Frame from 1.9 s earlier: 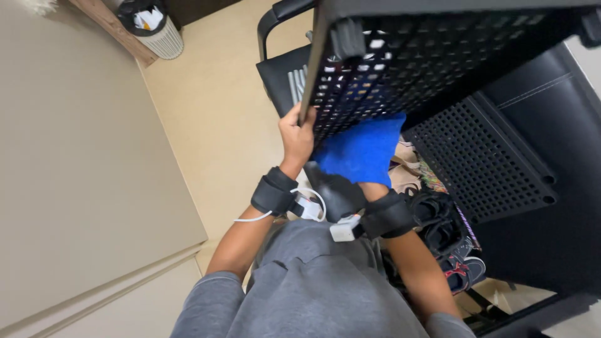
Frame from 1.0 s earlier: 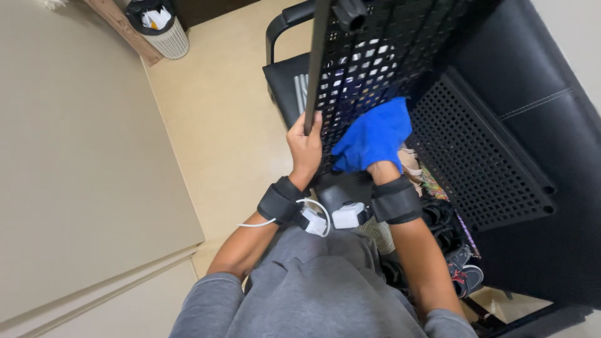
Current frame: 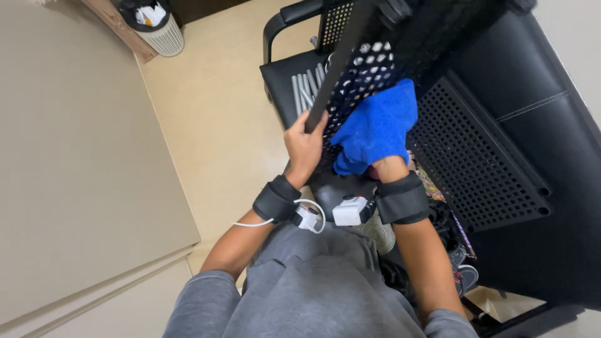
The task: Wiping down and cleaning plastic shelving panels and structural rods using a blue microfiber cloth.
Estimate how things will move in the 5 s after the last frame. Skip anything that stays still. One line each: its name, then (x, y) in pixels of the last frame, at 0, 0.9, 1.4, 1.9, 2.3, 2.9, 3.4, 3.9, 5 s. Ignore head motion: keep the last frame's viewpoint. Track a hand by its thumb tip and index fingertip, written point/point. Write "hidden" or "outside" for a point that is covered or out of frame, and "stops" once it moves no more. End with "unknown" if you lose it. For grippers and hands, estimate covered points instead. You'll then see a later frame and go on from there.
black perforated plastic shelf panel: (390, 61) (367, 74) (351, 80) (371, 65) (370, 63) (393, 62) (389, 62) (335, 95) (355, 76)
blue microfiber cloth: (377, 129) (424, 133) (390, 162) (373, 146) (381, 141) (387, 134) (390, 121) (447, 169) (422, 147)
left hand: (325, 113)/(318, 123) (300, 102)/(314, 109) (292, 102)/(311, 107) (315, 119)/(325, 117) (315, 111)/(328, 106) (329, 129)/(330, 116) (336, 127)/(331, 117) (270, 89)/(297, 97) (294, 105)/(309, 101)
right hand: (403, 201)/(400, 194) (401, 171)/(399, 165) (366, 135)/(366, 132) (359, 134)/(360, 131) (361, 141)/(365, 137) (370, 146)/(369, 152) (368, 135)/(364, 135) (440, 146)/(439, 132) (450, 143)/(458, 132)

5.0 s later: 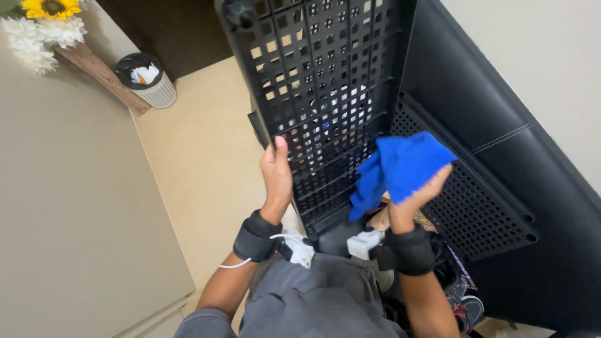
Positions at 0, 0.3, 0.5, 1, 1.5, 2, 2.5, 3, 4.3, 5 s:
black perforated plastic shelf panel: (333, 108) (343, 103) (344, 101) (335, 110) (314, 116) (329, 108) (291, 122) (274, 121) (308, 121) (287, 130)
blue microfiber cloth: (404, 167) (377, 133) (369, 142) (358, 153) (374, 149) (352, 176) (399, 161) (402, 147) (343, 164) (384, 158)
left hand: (279, 138)/(294, 133) (300, 152)/(305, 151) (298, 150)/(305, 145) (285, 129)/(300, 130) (258, 124)/(277, 125) (252, 120)/(279, 118) (193, 112)/(231, 108) (177, 128)/(215, 116) (264, 136)/(286, 132) (215, 143)/(243, 136)
right hand: (429, 161)/(435, 150) (364, 145)/(384, 124) (366, 147)/(370, 132) (361, 151)/(363, 127) (392, 138)/(393, 129) (316, 185)/(303, 176) (420, 163)/(425, 157) (412, 152)/(396, 137) (330, 169)/(331, 164) (404, 150)/(398, 143)

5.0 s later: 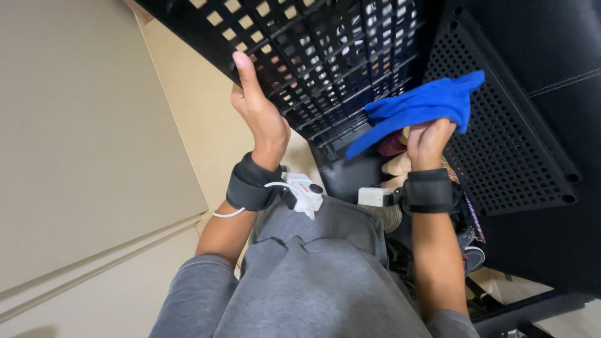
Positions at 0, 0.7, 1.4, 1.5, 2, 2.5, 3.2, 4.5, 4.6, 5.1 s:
black perforated plastic shelf panel: (324, 52) (340, 52) (316, 49) (320, 50) (316, 43) (344, 10) (331, 43) (357, 124) (361, 127) (369, 124)
blue microfiber cloth: (423, 105) (400, 99) (414, 124) (416, 122) (448, 91) (411, 118) (405, 143) (411, 120) (414, 125) (395, 124)
left hand: (236, 60)/(269, 56) (271, 67)/(297, 69) (218, 48)/(252, 47) (223, 45)/(257, 44) (220, 38)/(258, 38) (245, 21)/(286, 26) (161, 27)/(200, 11) (341, 119)/(343, 95) (346, 123)/(348, 97) (352, 129)/(360, 110)
right hand: (449, 97)/(444, 87) (383, 101)/(390, 91) (443, 113)/(434, 104) (443, 111)/(431, 103) (469, 101)/(463, 80) (390, 122)/(396, 115) (393, 143)/(393, 140) (387, 110)/(400, 90) (398, 108)/(411, 91) (400, 114)/(395, 94)

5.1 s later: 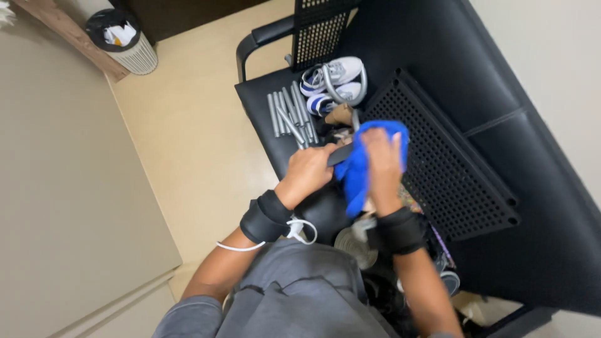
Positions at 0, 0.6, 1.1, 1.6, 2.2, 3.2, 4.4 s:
black perforated plastic shelf panel: (344, 161) (348, 155) (358, 160) (341, 109) (342, 139) outside outside
blue microfiber cloth: (366, 160) (382, 119) (401, 125) (361, 166) (431, 168) (418, 82) (344, 43)
left hand: (329, 166)/(334, 149) (339, 166)/(340, 146) (331, 202)/(349, 191) (354, 130)/(356, 117) (322, 82)/(329, 48) outside outside
right hand: (370, 150)/(363, 134) (391, 123)/(392, 107) (405, 122)/(404, 118) (340, 161)/(340, 164) (416, 148)/(412, 146) (398, 67)/(400, 78) (334, 34)/(334, 33)

